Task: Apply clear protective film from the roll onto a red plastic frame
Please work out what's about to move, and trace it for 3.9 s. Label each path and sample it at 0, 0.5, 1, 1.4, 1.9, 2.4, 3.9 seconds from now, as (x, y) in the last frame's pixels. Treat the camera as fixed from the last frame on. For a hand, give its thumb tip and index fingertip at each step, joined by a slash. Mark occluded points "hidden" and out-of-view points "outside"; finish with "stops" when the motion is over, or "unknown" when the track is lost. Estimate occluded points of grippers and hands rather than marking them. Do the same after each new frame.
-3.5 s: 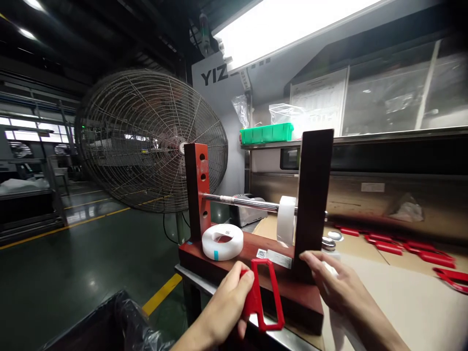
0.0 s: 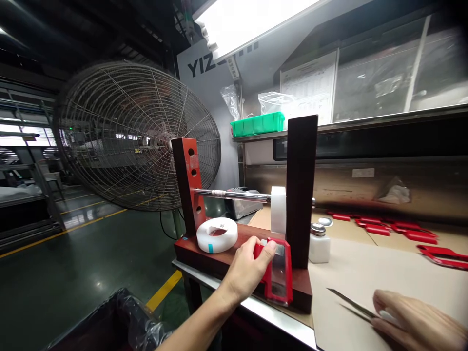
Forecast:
red plastic frame: (275, 269) (274, 270) (274, 273) (270, 287) (294, 294) (290, 290) (268, 261)
slim craft knife: (373, 316) (329, 247) (330, 251) (355, 301) hidden hidden (398, 334)
white wiping cloth: (390, 318) (384, 314) (377, 310) (372, 306) (369, 303) hidden (316, 310)
left hand: (275, 241)/(263, 259) (272, 240)/(261, 259) (271, 240)/(261, 260) (271, 252)/(258, 271) (318, 301)/(278, 293) (294, 310)/(268, 254) (253, 240)/(258, 244)
right hand: (372, 312)/(383, 319) (326, 251)/(313, 245) (327, 251)/(300, 244) (354, 300)/(354, 301) (336, 299)/(331, 308) unknown

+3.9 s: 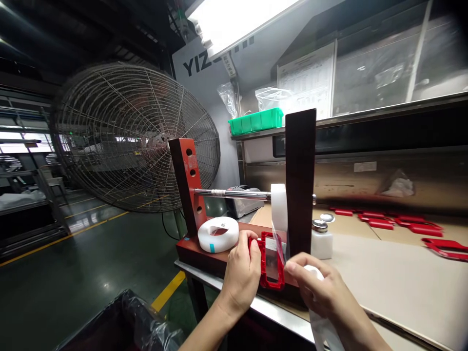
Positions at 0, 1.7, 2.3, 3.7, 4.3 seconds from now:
white wiping cloth: (319, 307) (333, 310) (310, 308) (374, 307) (372, 300)
left hand: (254, 238)/(259, 243) (276, 249)/(263, 244) (269, 244)/(265, 247) (263, 244)/(264, 249) (262, 241)/(263, 248)
right hand: (283, 258)/(291, 278) (303, 282)/(302, 291) (295, 298)/(279, 300) (304, 286)/(277, 244) (306, 281)/(281, 244)

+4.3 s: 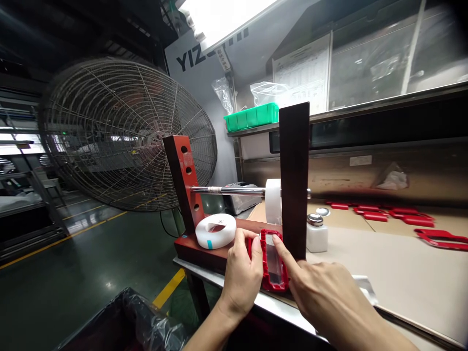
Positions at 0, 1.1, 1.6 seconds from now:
slim craft knife: (399, 321) hidden (324, 236)
left hand: (258, 236)/(258, 242) (270, 233)/(256, 244) (268, 236)/(256, 246)

